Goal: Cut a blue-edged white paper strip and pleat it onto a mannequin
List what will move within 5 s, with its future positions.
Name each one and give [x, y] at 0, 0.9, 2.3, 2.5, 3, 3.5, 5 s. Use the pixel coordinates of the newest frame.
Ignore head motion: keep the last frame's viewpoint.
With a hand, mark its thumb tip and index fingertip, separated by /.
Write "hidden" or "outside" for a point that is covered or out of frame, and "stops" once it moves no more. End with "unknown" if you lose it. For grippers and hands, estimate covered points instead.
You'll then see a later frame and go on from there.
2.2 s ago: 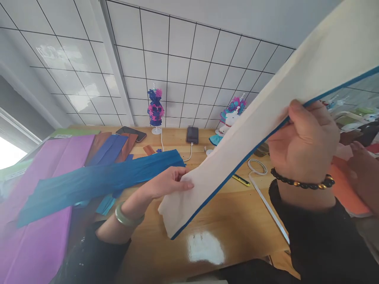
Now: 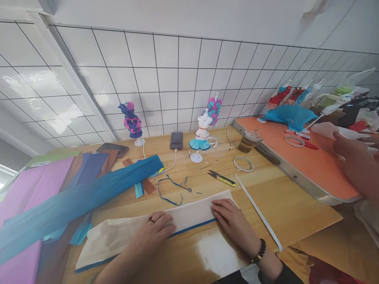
white paper strip with blue edge: [163, 223] [160, 223] [161, 223] [166, 223] [164, 219] hidden [154, 215]
thin blue paper trimmings: [173, 187] [173, 187] [173, 187] [173, 187] [175, 188] [197, 177] [204, 204]
left hand: [167, 229]/[174, 229] [166, 227]/[173, 216] [120, 216]/[124, 221] [120, 217]/[128, 223] [116, 221]/[127, 225] unknown
right hand: [217, 213]/[210, 210] [225, 204]/[220, 196] [218, 208]/[214, 210] [196, 202]/[194, 203] [185, 195]/[180, 192] [218, 176]/[213, 174] [209, 200]/[202, 191]

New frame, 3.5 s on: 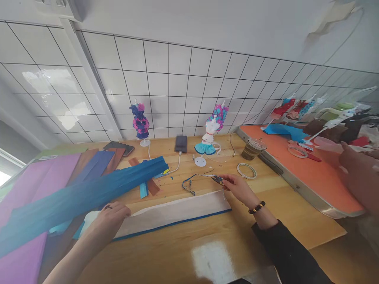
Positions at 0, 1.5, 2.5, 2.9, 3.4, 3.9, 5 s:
thin blue paper trimmings: [201, 180] [209, 207] [205, 225] [202, 215] [204, 213] [203, 214] [176, 229]
right hand: [222, 180]/[217, 179] [214, 203]/[207, 195] [212, 234]/[202, 231] [208, 222]/[203, 228] [202, 207]/[195, 218] [202, 213]/[196, 214] [178, 229]/[172, 225]

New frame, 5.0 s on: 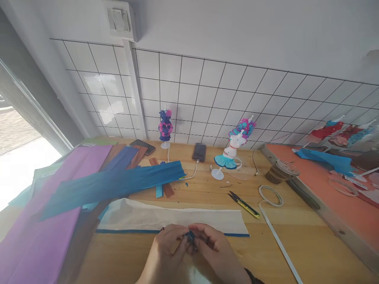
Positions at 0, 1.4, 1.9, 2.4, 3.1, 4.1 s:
white paper strip with blue edge: [170, 219] [170, 219] [170, 219] [170, 219] [184, 225] [189, 223]
right hand: [193, 238]/[186, 232] [196, 252]/[188, 245] [246, 226]/[238, 220] [244, 216]/[232, 208] [250, 227]/[244, 220] [250, 222]/[243, 220]

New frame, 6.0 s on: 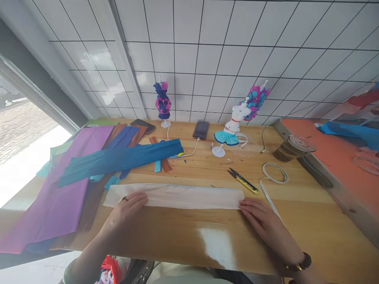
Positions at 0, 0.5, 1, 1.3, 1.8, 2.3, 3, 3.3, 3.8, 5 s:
white paper strip with blue edge: [175, 196] [174, 204] [176, 205] [175, 204] [172, 203] [169, 204] stops
left hand: [136, 204]/[147, 200] [127, 212]/[128, 204] [133, 189]/[132, 193] [142, 194]/[144, 192] [162, 212]/[165, 217] [208, 218]/[210, 198] [210, 223]/[212, 200] [209, 226]/[215, 202] [206, 220]/[207, 214] [164, 204]/[167, 201]
right hand: [244, 214]/[239, 210] [246, 213]/[241, 208] [244, 214]/[240, 210] [243, 213]/[239, 208] [245, 210]/[240, 209] [244, 211]/[238, 209] [245, 213]/[241, 212] [244, 214]/[238, 209] [241, 209]/[238, 210] [244, 203]/[245, 210]

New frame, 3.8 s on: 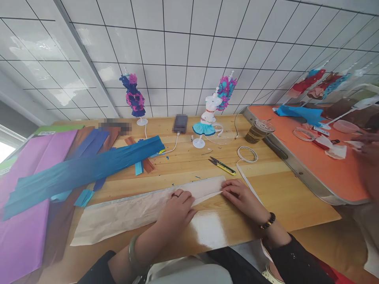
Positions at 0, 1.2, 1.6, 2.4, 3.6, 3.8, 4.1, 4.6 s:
left hand: [194, 211]/[195, 205] [150, 207]/[154, 202] stops
right hand: [224, 193]/[221, 195] [226, 186]/[228, 193] [226, 186]/[230, 192] [226, 186]/[231, 193] [227, 187]/[232, 189] [228, 190]/[232, 185] [186, 227]/[181, 210] [177, 234]/[175, 207]

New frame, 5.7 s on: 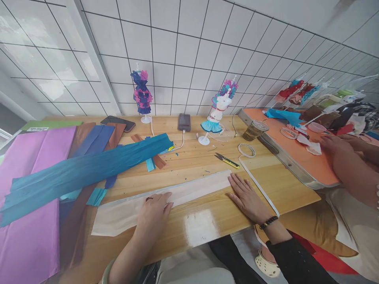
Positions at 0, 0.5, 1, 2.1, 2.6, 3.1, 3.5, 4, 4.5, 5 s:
left hand: [168, 202]/[171, 195] [169, 203]/[171, 195] [144, 216]/[155, 200] [103, 222]/[105, 209] [104, 220]/[105, 206] [104, 218]/[99, 204] [103, 218]/[96, 204] [103, 220]/[108, 208] [103, 220]/[108, 209] [101, 222]/[102, 210]
right hand: [228, 195]/[227, 178] [185, 237]/[180, 206] [182, 234]/[176, 207] [182, 228]/[178, 205] [182, 228]/[179, 204] [182, 227]/[179, 204] [183, 226]/[180, 205] stops

